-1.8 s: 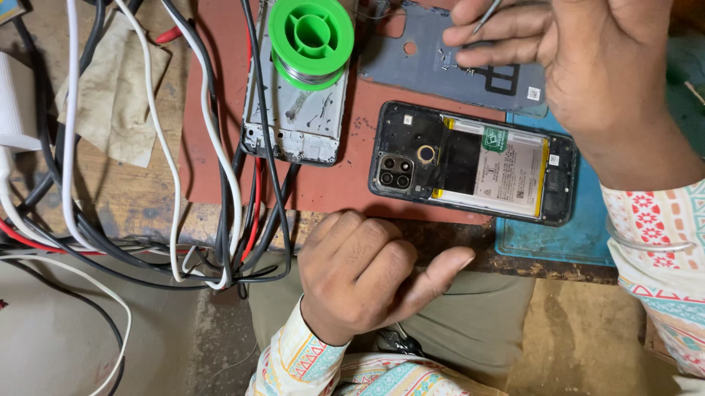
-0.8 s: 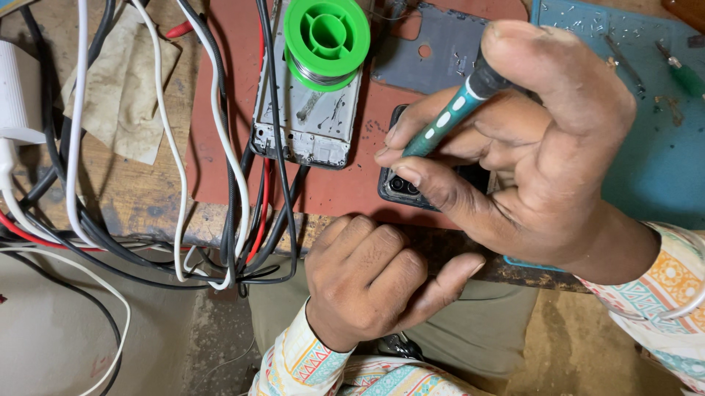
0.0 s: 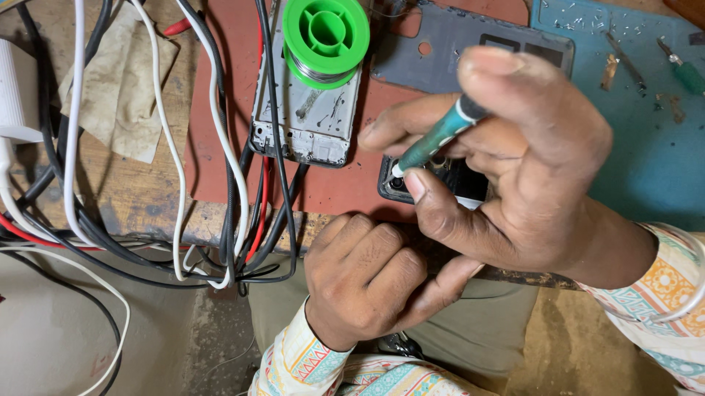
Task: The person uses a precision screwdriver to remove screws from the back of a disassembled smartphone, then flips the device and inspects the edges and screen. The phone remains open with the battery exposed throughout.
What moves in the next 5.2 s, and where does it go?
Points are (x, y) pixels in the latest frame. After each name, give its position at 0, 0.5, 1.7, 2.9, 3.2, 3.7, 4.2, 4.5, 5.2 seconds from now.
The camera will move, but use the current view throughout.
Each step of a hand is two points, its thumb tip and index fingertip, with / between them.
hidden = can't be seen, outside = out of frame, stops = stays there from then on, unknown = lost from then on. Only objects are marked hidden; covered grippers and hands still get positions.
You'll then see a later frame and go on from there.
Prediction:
green precision screwdriver: (436, 137) (422, 139) (413, 159) (421, 143) (419, 135) (443, 101) (505, 7) (495, 10) outside
left hand: (470, 254)/(422, 253) (402, 197)/(363, 156) (388, 194)/(376, 171) (405, 197)/(375, 165) (404, 209)/(370, 124) (414, 207)/(340, 105) (424, 202)/(360, 115) (460, 252)/(408, 266) (470, 266)/(407, 285)
right hand: (418, 179)/(458, 70) (417, 183)/(443, 75) (387, 195)/(417, 88) (395, 200)/(460, 64) (408, 184)/(466, 59) (418, 158)/(500, 4) (546, 1)/outside outside/(509, 3) outside/(690, 154)

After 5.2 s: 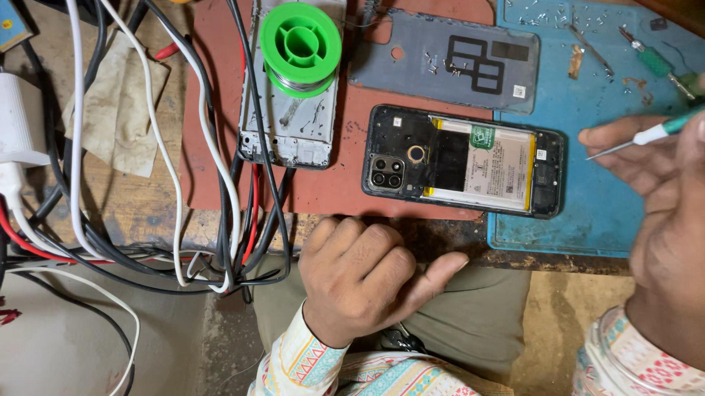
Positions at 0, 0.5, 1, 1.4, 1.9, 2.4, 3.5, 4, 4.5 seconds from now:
green precision screwdriver: (672, 126) (652, 136) (645, 109) (635, 107) (626, 96) (621, 100) (630, 100) (628, 98) (631, 106)
left hand: (454, 254)/(393, 275) (452, 250)/(399, 273) (472, 254)/(445, 196) (476, 253)/(447, 195) (475, 250)/(447, 194) (467, 226)/(443, 198) stops
right hand: (702, 144)/(659, 130) (649, 154)/(649, 130) (607, 122)/(606, 118) (578, 125)/(637, 109) (587, 117)/(619, 119) (590, 128)/(599, 112) (562, 124)/(596, 112) (578, 126)/(601, 114) (569, 123)/(579, 134)

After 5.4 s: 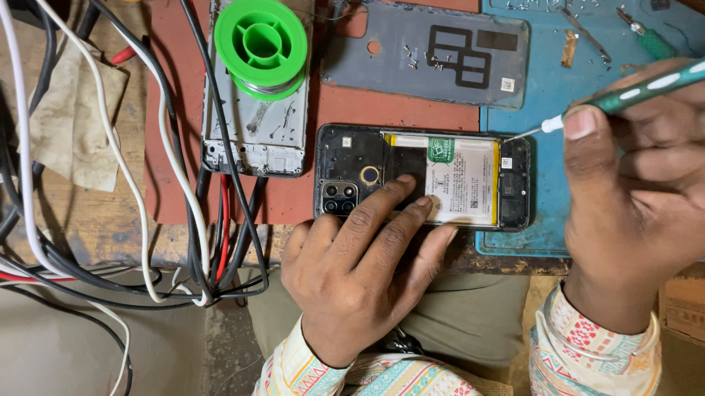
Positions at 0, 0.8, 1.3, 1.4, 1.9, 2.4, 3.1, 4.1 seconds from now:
green precision screwdriver: (628, 96) (621, 105) (621, 105) (623, 104) (625, 99) (653, 79) (562, 6) (643, 104)
right hand: (586, 126)/(601, 121) (604, 122)/(592, 118) (592, 118)/(580, 121) (587, 120)/(585, 125) (579, 122)/(594, 113) (631, 110)/(633, 78) (643, 15)/(575, 15) (587, 118)/(599, 112)

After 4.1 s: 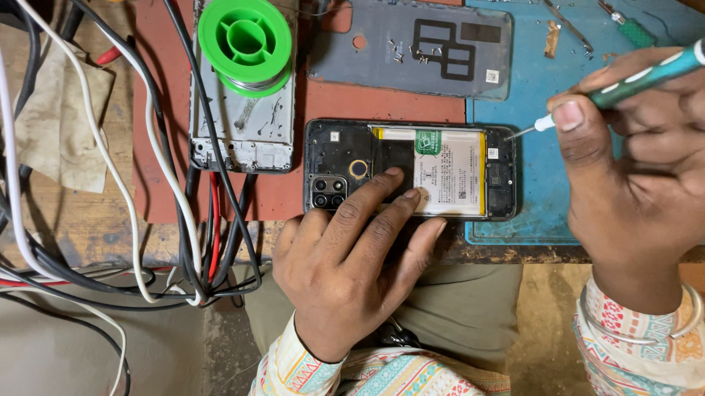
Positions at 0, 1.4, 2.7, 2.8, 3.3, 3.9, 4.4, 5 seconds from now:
green precision screwdriver: (624, 90) (623, 85) (614, 87) (614, 91) (614, 111) (583, 95) (595, 55) (604, 69)
left hand: (435, 221)/(411, 192) (441, 232)/(410, 190) (444, 235)/(411, 194) (445, 233)/(411, 193) stops
right hand: (569, 106)/(582, 100) (590, 114)/(594, 106) (563, 120)/(587, 109) (559, 121)/(584, 111) (649, 100)/(641, 83) (609, 83)/(599, 63) (569, 80)/(561, 58) (562, 98)/(561, 66)

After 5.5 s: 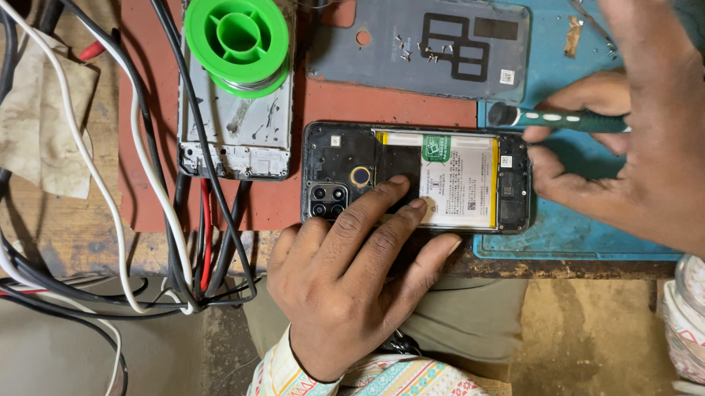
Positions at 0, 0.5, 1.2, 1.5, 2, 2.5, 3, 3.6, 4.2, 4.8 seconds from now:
green precision screwdriver: (567, 120) (554, 64) (682, 6) (680, 122) (666, 143) (650, 165) (640, 149) (643, 164) (656, 156) (661, 145)
right hand: (544, 147)/(573, 13) (527, 96)/(528, 25) (598, 34)/(606, 23) (653, 140)/(648, 126) (617, 155)/(643, 131) (598, 161)/(623, 142) (589, 161)/(610, 151) (596, 166)/(609, 154) (590, 157)/(621, 143) (607, 157)/(643, 137)

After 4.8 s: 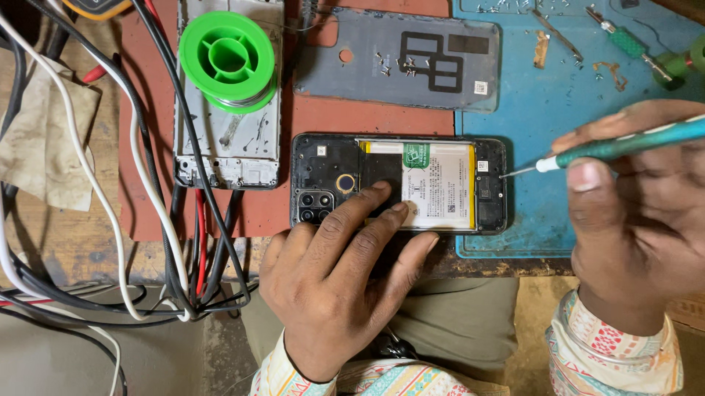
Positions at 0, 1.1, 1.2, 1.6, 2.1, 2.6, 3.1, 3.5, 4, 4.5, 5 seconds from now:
green precision screwdriver: (626, 146) (626, 154) (626, 151) (624, 144) (580, 16) (548, 11) (612, 120) (599, 135) (590, 156) (602, 136) (608, 127)
right hand: (578, 159)/(611, 140) (572, 160)/(600, 145) (567, 158)/(597, 143) (579, 156)/(595, 138) (598, 31)/(568, 20) (606, 33)/(533, 31) (561, 159)/outside (541, 162)/outside (540, 175)/(686, 115) (552, 164)/(666, 104) (548, 154)/(647, 128)

